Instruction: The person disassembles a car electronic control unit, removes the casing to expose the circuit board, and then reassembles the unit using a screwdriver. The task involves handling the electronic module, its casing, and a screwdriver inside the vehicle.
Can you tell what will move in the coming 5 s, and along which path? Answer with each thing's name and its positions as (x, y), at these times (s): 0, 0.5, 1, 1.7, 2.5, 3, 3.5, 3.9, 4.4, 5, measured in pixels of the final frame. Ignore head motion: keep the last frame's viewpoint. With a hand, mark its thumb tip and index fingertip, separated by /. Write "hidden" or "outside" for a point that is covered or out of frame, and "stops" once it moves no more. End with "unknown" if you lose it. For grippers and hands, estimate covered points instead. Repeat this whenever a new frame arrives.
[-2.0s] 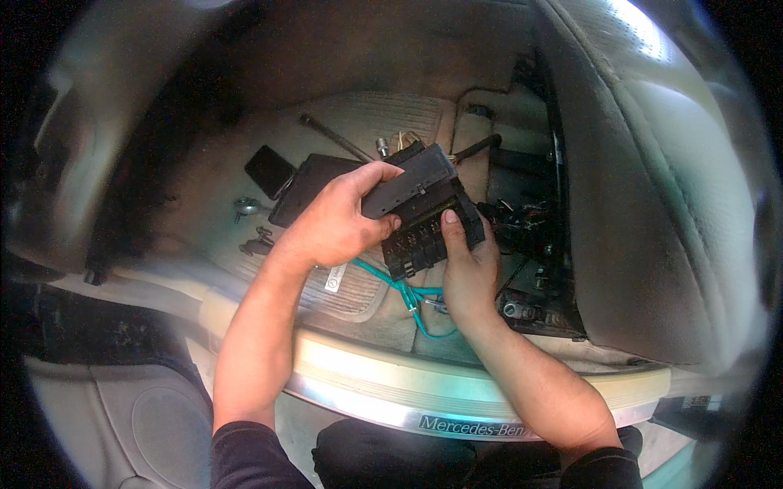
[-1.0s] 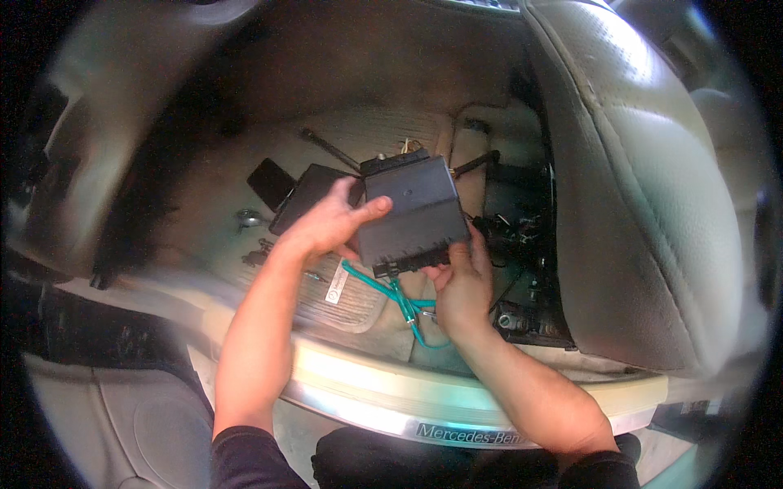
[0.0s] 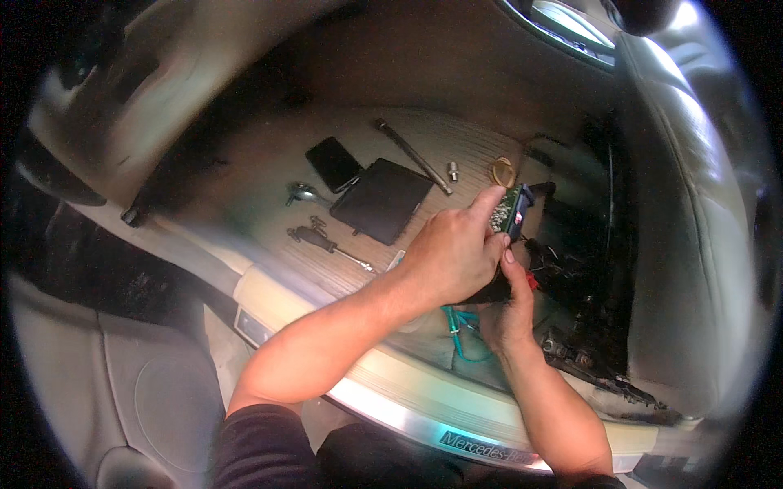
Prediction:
black electronic control module with green circuit board: (505, 232) (483, 242) (482, 241) (481, 242) (467, 243) (465, 238) stops
flat black plastic casing cover: (380, 200) (389, 207) (400, 186) (427, 188) (407, 180) (399, 175) (399, 170) (403, 169) (427, 159) (423, 207)
left hand: (502, 238)/(493, 190) (365, 198)/(344, 184) (384, 164)/(370, 162) (413, 167)/(404, 164) (380, 161)/(375, 154) (369, 155)/(365, 149) (371, 153)/(365, 145) (373, 151)/(368, 144) (398, 158)/(394, 145) (449, 185)/(444, 191)
right hand: (512, 253)/(484, 241) (515, 269)/(497, 251) (507, 270)/(494, 252) (499, 270)/(489, 253) (479, 288)/(473, 255) (472, 292)/(468, 253) (472, 293)/(468, 251) (470, 297)/(467, 252) (471, 292)/(470, 251) (470, 289)/(470, 250)

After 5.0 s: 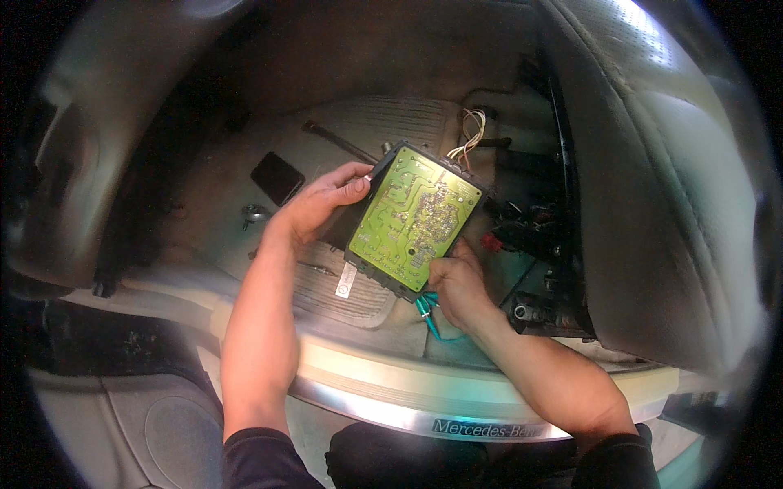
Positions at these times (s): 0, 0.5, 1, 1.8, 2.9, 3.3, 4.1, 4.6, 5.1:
black electronic control module with green circuit board: (414, 221) (416, 220) (424, 211) (424, 217) (433, 233) (429, 238) (436, 228) (405, 211) (391, 212)
flat black plastic casing cover: (357, 203) (354, 203) (317, 184) (359, 194) (427, 212) (429, 214) (399, 206) (464, 235) (451, 228)
left hand: (370, 177)/(379, 179) (356, 164)/(379, 191) (299, 165)/(304, 168) (336, 163)/(366, 179) (435, 252)/(412, 168) (439, 246)/(416, 170) (403, 245)/(388, 157) (449, 317)/(499, 277) (473, 315)/(483, 257)
right hand: (429, 276)/(424, 233) (428, 275)/(425, 231) (432, 267)/(433, 224) (435, 269)/(435, 227) (442, 250)/(436, 224) (444, 244)/(438, 236) (443, 226)/(436, 219) (441, 237)/(440, 228) (438, 241)/(438, 232)

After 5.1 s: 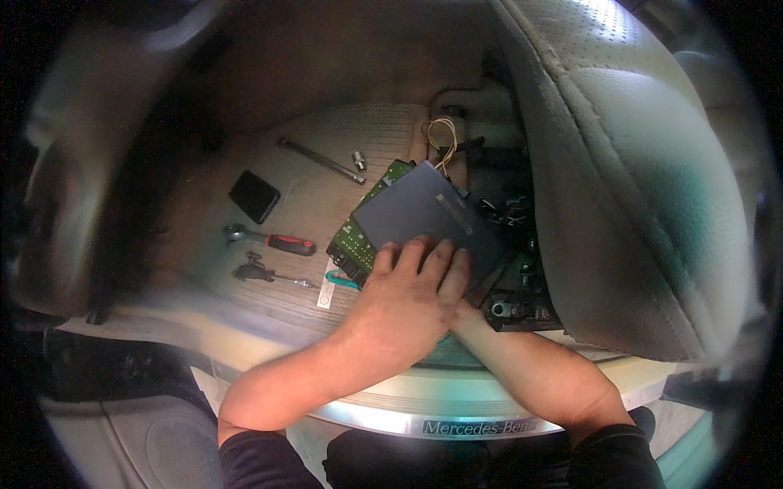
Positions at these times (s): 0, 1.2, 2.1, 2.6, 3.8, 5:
black electronic control module with green circuit board: (368, 220) (408, 243) (399, 231) (398, 234) (411, 250) (400, 240)
flat black plastic casing cover: (426, 229) (412, 215) (344, 196) (323, 203) (396, 230) (384, 219)
left hand: (457, 312)/(461, 254) (422, 246)/(391, 176) (341, 180)/(351, 161) (298, 179)/(315, 185) (401, 244)/(376, 194) (373, 220)/(377, 191)
right hand: (416, 245)/(416, 236) (414, 239)/(415, 223) (416, 229)/(413, 225) (420, 230)/(414, 231) (424, 231)/(415, 223) (393, 240)/(405, 213)

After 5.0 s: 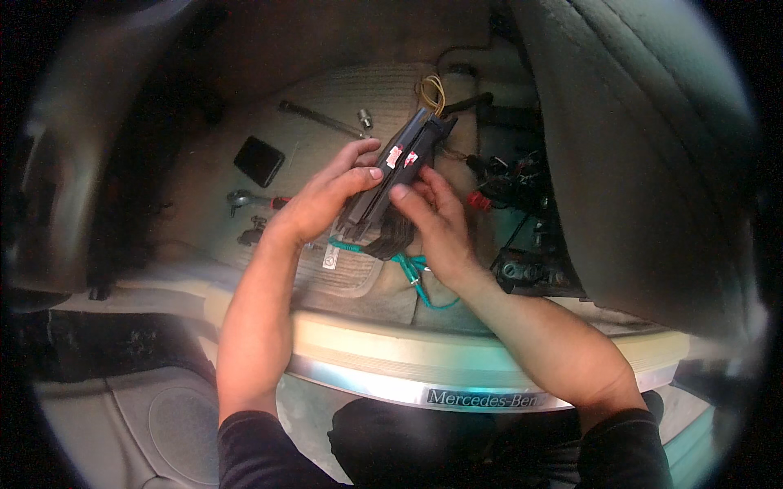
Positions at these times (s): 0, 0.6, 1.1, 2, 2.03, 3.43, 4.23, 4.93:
black electronic control module with green circuit board: (403, 194) (410, 193) (408, 201) (421, 180) (425, 181) (410, 186) (385, 172) (385, 183)
flat black plastic casing cover: (385, 174) (381, 172) (385, 174) (406, 163) (408, 162) (408, 179) (346, 150) hidden
left hand: (373, 173)/(378, 146) (382, 171)/(381, 150) (387, 174)/(380, 153) (412, 180)/(397, 137) (414, 183)/(399, 136) (380, 120)/(400, 140) (381, 143)/(398, 138) (366, 138)/(368, 135)
right hand: (394, 193)/(408, 168) (417, 224)/(429, 173) (410, 226)/(421, 171) (413, 224)/(423, 164) (415, 225)/(424, 164) (453, 156)/(444, 160) (404, 142)/(419, 140) (428, 147)/(434, 149)

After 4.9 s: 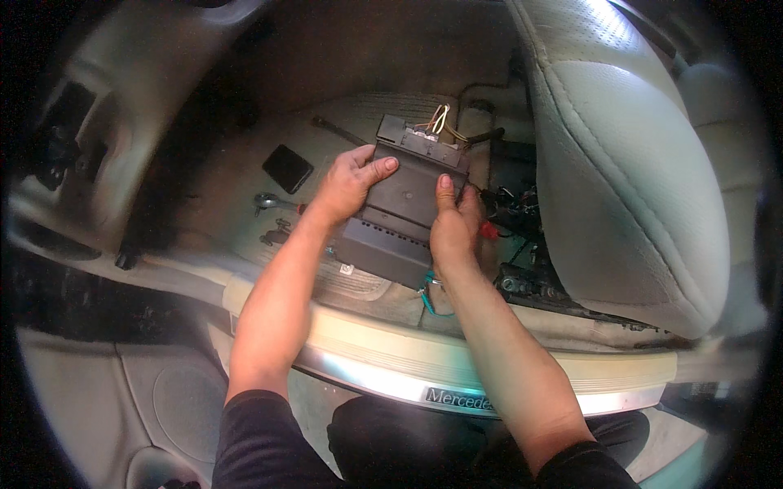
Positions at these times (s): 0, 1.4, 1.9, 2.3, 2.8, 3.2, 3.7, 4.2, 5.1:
black electronic control module with green circuit board: (405, 202) (436, 156) (427, 153) (413, 154) (408, 148) (390, 157) (376, 160) (365, 163) (385, 171)
left hand: (394, 160)/(394, 158) (368, 152)/(392, 154) (337, 234)/(329, 225) (332, 244)/(328, 239) (382, 160)/(375, 155) (360, 172)/(353, 171) (351, 170)/(347, 166) (349, 166)/(344, 157) (357, 182)/(349, 181)
right hand: (446, 174)/(450, 177) (444, 154)/(462, 145) (430, 163)/(452, 153) (411, 174)/(438, 158) (400, 183)/(423, 164) (386, 187)/(405, 166) (380, 184)/(391, 170) (374, 187)/(383, 177) (375, 189)/(397, 167)

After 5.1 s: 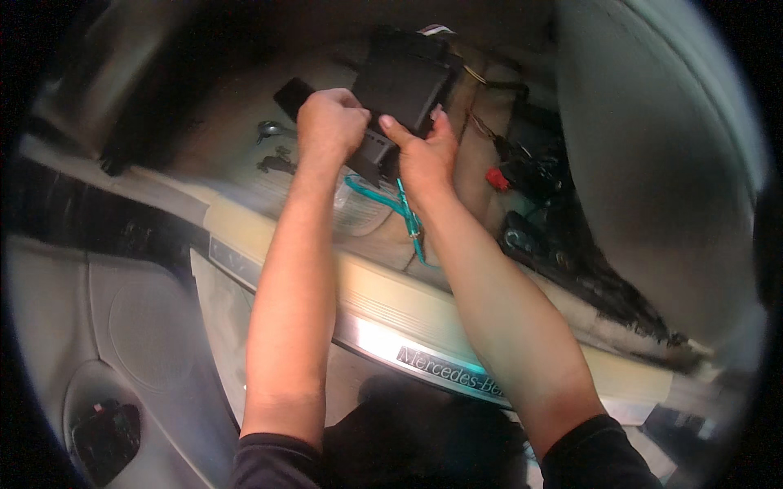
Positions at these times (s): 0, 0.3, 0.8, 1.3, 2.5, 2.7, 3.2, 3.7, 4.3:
black electronic control module with green circuit board: (395, 100) (390, 103) (381, 110) (382, 117) (385, 112) stops
left hand: (364, 110)/(357, 109) (355, 118)/(351, 118) (331, 112)/(328, 108) (346, 122)/(339, 114) (346, 128)/(342, 122) stops
right hand: (381, 117)/(410, 100) (383, 127)/(408, 112) (368, 139)/(379, 122) (368, 150)/(381, 126) (375, 145)/(394, 124) stops

